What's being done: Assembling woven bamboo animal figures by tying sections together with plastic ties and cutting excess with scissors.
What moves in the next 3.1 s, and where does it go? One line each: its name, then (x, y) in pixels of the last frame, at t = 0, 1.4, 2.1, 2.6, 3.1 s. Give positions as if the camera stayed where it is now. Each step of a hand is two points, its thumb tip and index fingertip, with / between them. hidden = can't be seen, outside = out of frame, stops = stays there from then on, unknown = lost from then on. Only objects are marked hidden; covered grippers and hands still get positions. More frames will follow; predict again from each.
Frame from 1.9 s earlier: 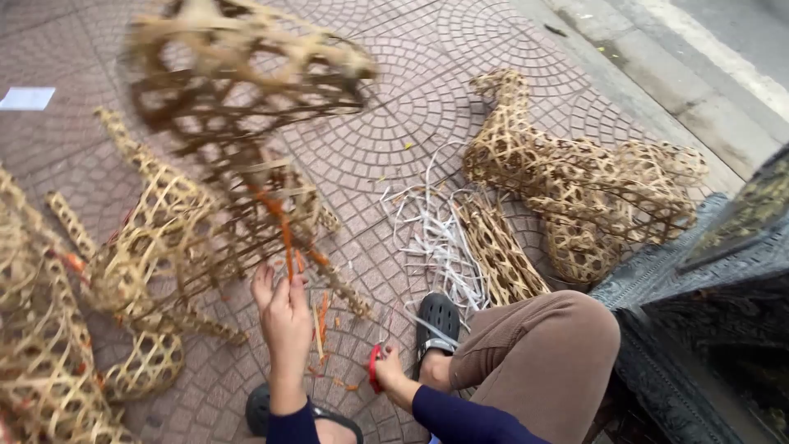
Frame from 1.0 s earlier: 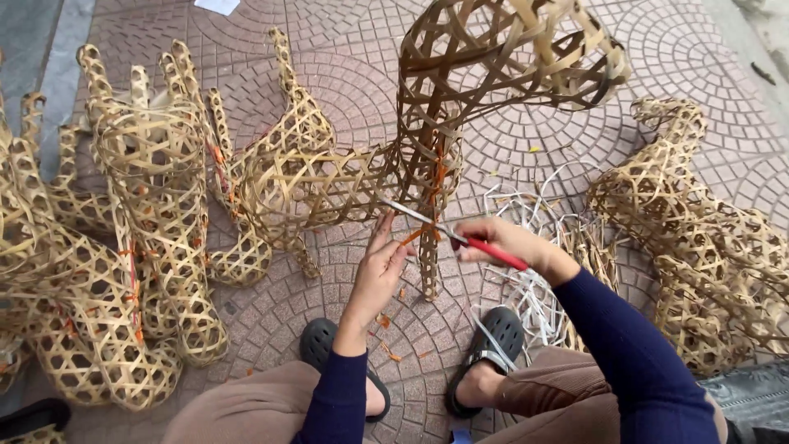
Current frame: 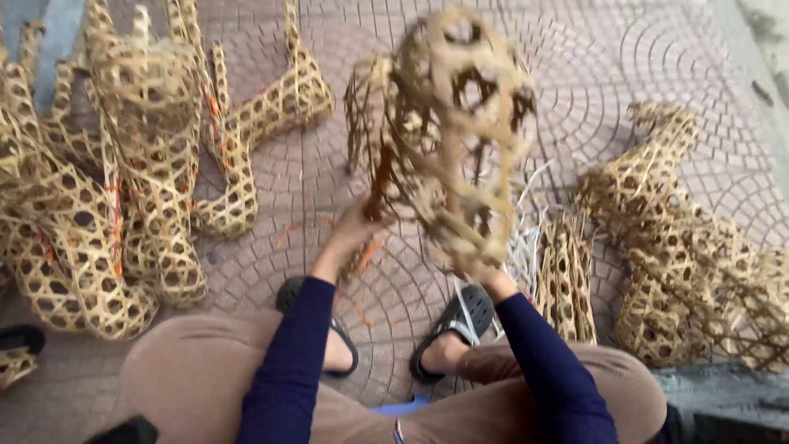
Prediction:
woven bamboo animal figure: (419, 142) (412, 137) (390, 63) (398, 122) (398, 122)
narrow woven bamboo tube: hidden (550, 266) (550, 266) (550, 266) (524, 288)
left hand: (398, 223)/(383, 196) (372, 219)/(370, 186) (333, 152)/(330, 115) (491, 286)/(513, 271) (476, 314)/(494, 291)

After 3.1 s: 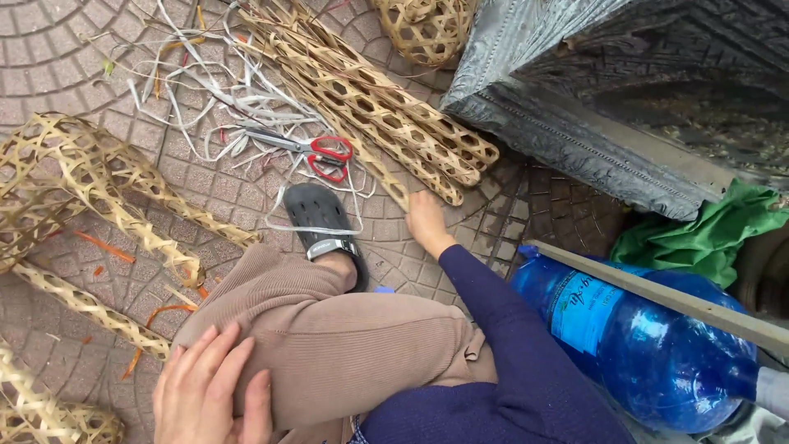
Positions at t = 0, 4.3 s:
right hand: (411, 209)/(414, 201) outside

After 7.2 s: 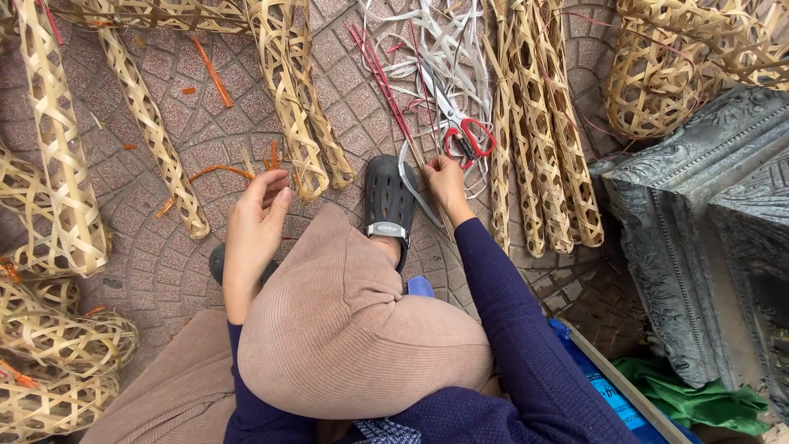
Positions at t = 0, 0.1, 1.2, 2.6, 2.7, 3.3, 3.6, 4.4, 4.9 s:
bunch of thin red-tipped sticks: (404, 130) (405, 130) (398, 152) stops
single thin bamboo stick: hidden hidden hidden (280, 229) (280, 194) (245, 235) (252, 242) (371, 199) (427, 117)
left hand: (286, 188)/(285, 171) (289, 190)/(288, 173) (292, 189)/(295, 170) (321, 194)/(326, 187) (299, 189)/(305, 184) (307, 197)/(313, 191) (316, 201)/(326, 191) (364, 236)/(376, 232) (369, 127)/(351, 87)
right hand: (422, 170)/(424, 170) (422, 171)/(424, 171) (448, 174)/(444, 161) (403, 142)/(399, 140) (395, 164)/(393, 161) (463, 113)/(458, 113) (331, 209)/(316, 205) (393, 199)/(386, 199) (420, 157)/(414, 159)

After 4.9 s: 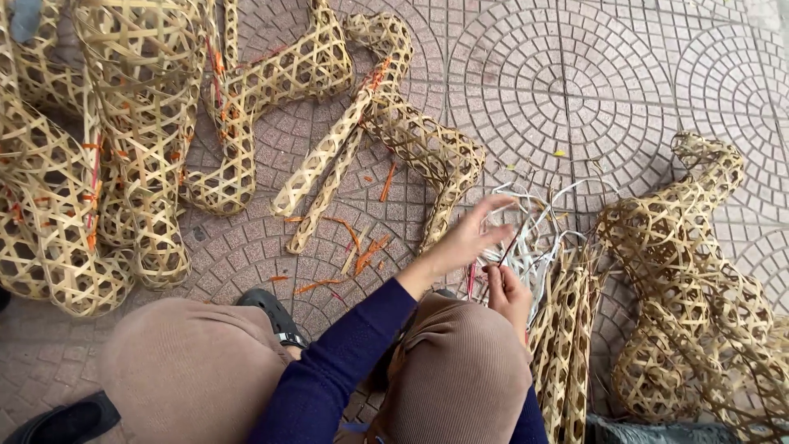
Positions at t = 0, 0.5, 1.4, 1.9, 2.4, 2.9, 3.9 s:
woven bamboo animal figure: (413, 136) (414, 150) (377, 182) (382, 182) (385, 179) stops
single thin bamboo stick: (505, 253) (504, 280) (377, 209) (385, 201) (387, 197) (383, 197) (373, 190)
left hand: (507, 225)/(509, 207) (418, 268)/(411, 241) (371, 200)/(374, 205) (376, 196)/(369, 189) (382, 186)/(374, 184) (375, 183)/(374, 189) (358, 153)/(361, 163)
right hand: (490, 271)/(482, 272) (496, 278)/(492, 287) (383, 217)/(379, 206) (402, 211)/(403, 210) (399, 209)/(395, 205) (399, 209)/(391, 204) (393, 202)/(384, 196)

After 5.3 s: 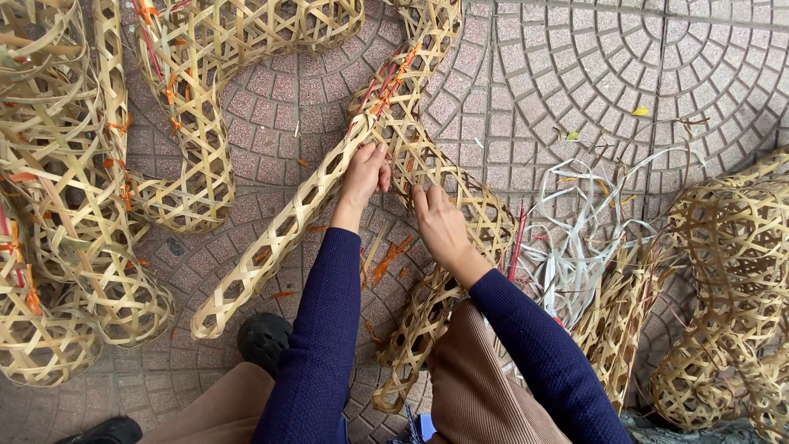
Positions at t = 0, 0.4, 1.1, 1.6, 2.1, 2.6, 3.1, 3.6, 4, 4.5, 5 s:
woven bamboo animal figure: (429, 170) (429, 169) (429, 167) (424, 162) (424, 164) (425, 164) (426, 165) (426, 166) (425, 193) stops
left hand: (380, 143)/(389, 157) (381, 142)/(388, 156) (389, 145)/(391, 157) (371, 134)/(390, 140) (382, 136)/(387, 145) (375, 137)/(387, 141) (384, 140)/(390, 152) (378, 145)/(387, 146) (381, 150)/(392, 147) stops
right hand: (434, 206)/(418, 186) (426, 198)/(413, 180) (426, 192)/(410, 172) (417, 191)/(417, 181) (419, 188)/(417, 188) (420, 192)/(419, 190) (418, 193)/(419, 188) (421, 191)/(421, 186) (401, 142)/(403, 141) (388, 151)/(393, 147) (395, 146)/(393, 144)

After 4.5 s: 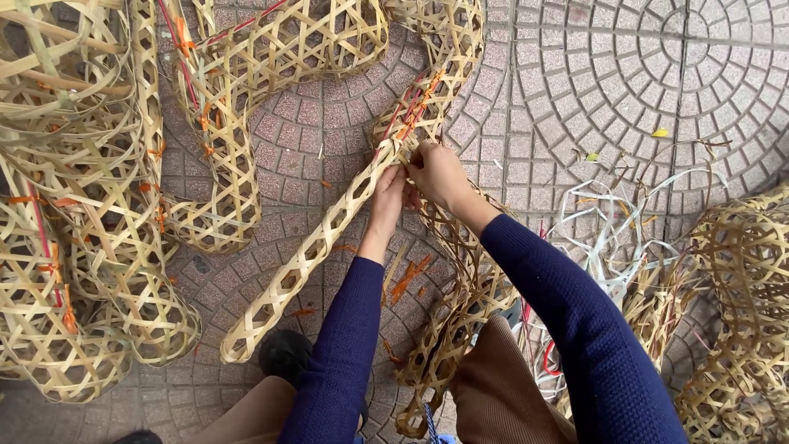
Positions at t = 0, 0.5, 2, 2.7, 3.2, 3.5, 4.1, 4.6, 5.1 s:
woven bamboo animal figure: (444, 216) (447, 216) (445, 214) (445, 211) (443, 212) (449, 193) (456, 190) (451, 186) (446, 182)
single thin bamboo stick: hidden hidden hidden hidden hidden hidden (521, 267) (497, 211) (481, 209)
left hand: (401, 170)/(414, 166) (404, 165)/(417, 169) (403, 158)/(413, 159) (401, 163)/(404, 160) (404, 163)/(403, 157) (407, 162)/(408, 152) (406, 158)/(411, 151) (410, 161)/(408, 147) (404, 164)/(400, 151)
right hand: (410, 172)/(415, 167) (417, 168)/(416, 166) (405, 175)/(396, 172) (440, 166)/(428, 164) (446, 170)/(432, 164) (547, 175)/(544, 165) (520, 272)/(521, 272) (522, 220)/(518, 212) (515, 222)/(511, 215)

